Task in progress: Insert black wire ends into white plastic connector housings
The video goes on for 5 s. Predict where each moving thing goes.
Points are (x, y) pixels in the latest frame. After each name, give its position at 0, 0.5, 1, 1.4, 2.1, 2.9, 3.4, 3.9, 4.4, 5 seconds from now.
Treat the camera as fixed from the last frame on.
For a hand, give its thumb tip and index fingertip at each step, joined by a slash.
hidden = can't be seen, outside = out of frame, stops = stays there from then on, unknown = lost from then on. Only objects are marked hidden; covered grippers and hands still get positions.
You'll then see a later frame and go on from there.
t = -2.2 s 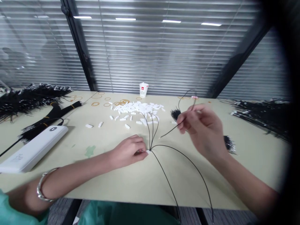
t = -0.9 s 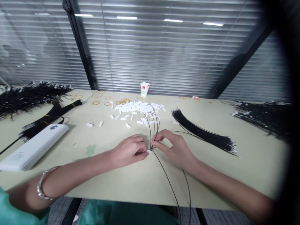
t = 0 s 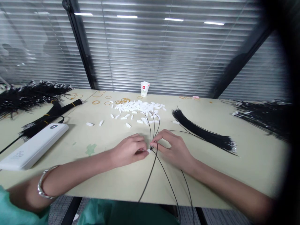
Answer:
white connector housing with black wires: (149, 151) (149, 151) (149, 151) (149, 151) (149, 151) (148, 151) (149, 151) (149, 150) (146, 147) (139, 133)
single black wire: (153, 166) (168, 170) (167, 172) (161, 173) (155, 174) (160, 173) (159, 178) hidden hidden hidden
left hand: (148, 153)/(142, 155) (148, 152)/(144, 154) (147, 152)/(143, 154) (147, 152)/(143, 154) (148, 152)/(143, 154) (147, 152)/(143, 154) (147, 152)/(144, 154) (147, 152)/(143, 154) (146, 150)/(152, 147) (139, 129)/(139, 129)
right hand: (153, 143)/(155, 144) (154, 144)/(153, 147) (156, 145)/(153, 149) (154, 145)/(152, 147) (154, 146)/(153, 149) (154, 145)/(152, 147) (159, 149)/(158, 147) (160, 131)/(160, 140) (190, 109)/(187, 128) (166, 129)/(160, 120)

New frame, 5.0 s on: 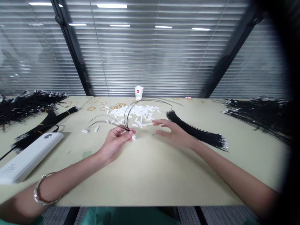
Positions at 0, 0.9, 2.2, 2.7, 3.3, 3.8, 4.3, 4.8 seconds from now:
white connector housing with black wires: (134, 136) (143, 150) (143, 154) stops
single black wire: hidden (190, 118) (166, 160) (165, 163) (186, 155) (154, 181) stops
single black wire: hidden hidden (189, 148) (189, 148) (190, 148) (190, 148) (175, 134) (157, 117)
left hand: (134, 133)/(134, 133) (139, 152)/(142, 150) (140, 154)/(142, 154) stops
right hand: (159, 131)/(154, 123) (180, 109)/(174, 105) (146, 150)/(149, 150) (145, 151)/(149, 153) (168, 161)/(164, 165) (182, 142)/(194, 137) unknown

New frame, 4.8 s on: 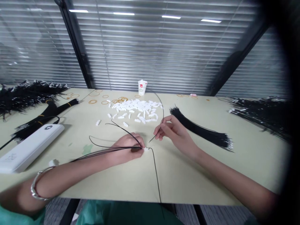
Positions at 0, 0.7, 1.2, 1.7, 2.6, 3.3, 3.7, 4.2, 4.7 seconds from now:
single black wire: (157, 177) (154, 180) (156, 180) (156, 180) (155, 180) (151, 182) (150, 182) (149, 181) (155, 180)
single black wire: (163, 112) (148, 124) (148, 147) (148, 177) (169, 175) (148, 179) stops
right hand: (163, 124)/(165, 127) (149, 145)/(149, 145) (150, 145)/(150, 146) (150, 145)/(150, 148) (151, 144)/(149, 147) (151, 146)/(150, 149) stops

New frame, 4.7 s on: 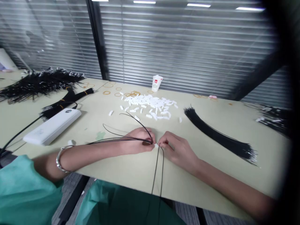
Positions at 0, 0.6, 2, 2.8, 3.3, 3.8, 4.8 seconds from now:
white connector housing with black wires: (156, 146) (156, 144) (154, 141) (154, 140) (154, 141) (154, 141) (157, 146)
single black wire: (162, 175) (160, 167) (165, 174) (165, 173) (165, 174) (165, 174) (167, 176)
single black wire: (155, 172) (159, 165) (159, 174) (160, 172) (160, 173) (160, 173) (161, 176)
single black wire: hidden hidden hidden (202, 101) (210, 119) (181, 116) (202, 112)
single black wire: hidden hidden hidden (190, 115) (188, 116) (187, 147) (165, 125)
single black wire: hidden hidden hidden (182, 124) (181, 125) (173, 128) (174, 121)
left hand: (152, 145)/(155, 146) (156, 144)/(154, 144) (150, 140)/(151, 141) (151, 140)/(151, 141) (150, 141)/(150, 142) (150, 141)/(151, 141) (153, 146)/(155, 147)
right hand: (164, 142)/(163, 147) (162, 142)/(161, 144) (204, 122)/(205, 120) (198, 111)/(192, 113) (203, 108)/(200, 111) (178, 123)/(175, 123) (178, 125)/(175, 128)

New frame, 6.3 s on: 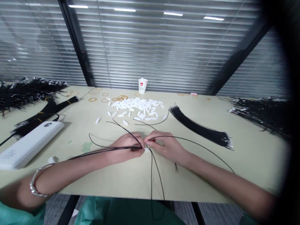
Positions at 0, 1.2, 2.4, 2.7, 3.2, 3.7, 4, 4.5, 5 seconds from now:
single black wire: (190, 141) (155, 171) (172, 173) (174, 174) (173, 173) (174, 173) (174, 172) (171, 175) (173, 175)
single black wire: (152, 128) (152, 128) (172, 139) (174, 136) (181, 111) (187, 115) (202, 125) (189, 134) (189, 134)
single black wire: (159, 122) (159, 122) (159, 122) (161, 123) (162, 125) (163, 128) stops
right hand: (149, 141)/(145, 144) (150, 145)/(148, 147) (164, 130)/(166, 133) (166, 126)/(162, 127) (172, 115)/(166, 117) (178, 116)/(172, 122) (175, 121)/(168, 124) (149, 141)/(146, 145) (150, 140)/(149, 146)

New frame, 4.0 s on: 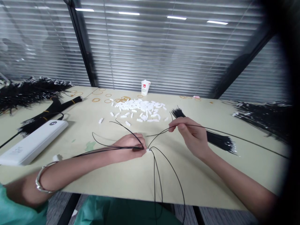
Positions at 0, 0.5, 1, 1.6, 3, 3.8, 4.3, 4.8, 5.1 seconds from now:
single black wire: (176, 175) (173, 178) (175, 177) (174, 177) (164, 179) stops
single black wire: (206, 128) (192, 137) (193, 137) (187, 133) (147, 118) (143, 111) (160, 122) (162, 121) (164, 123)
right hand: (178, 124)/(171, 126) (152, 143)/(149, 147) (152, 142)/(151, 148) (152, 144)/(152, 148) (153, 146)/(155, 149) (154, 142)/(154, 148) (153, 145)/(155, 149) (152, 147)/(156, 150) (152, 148)/(155, 151)

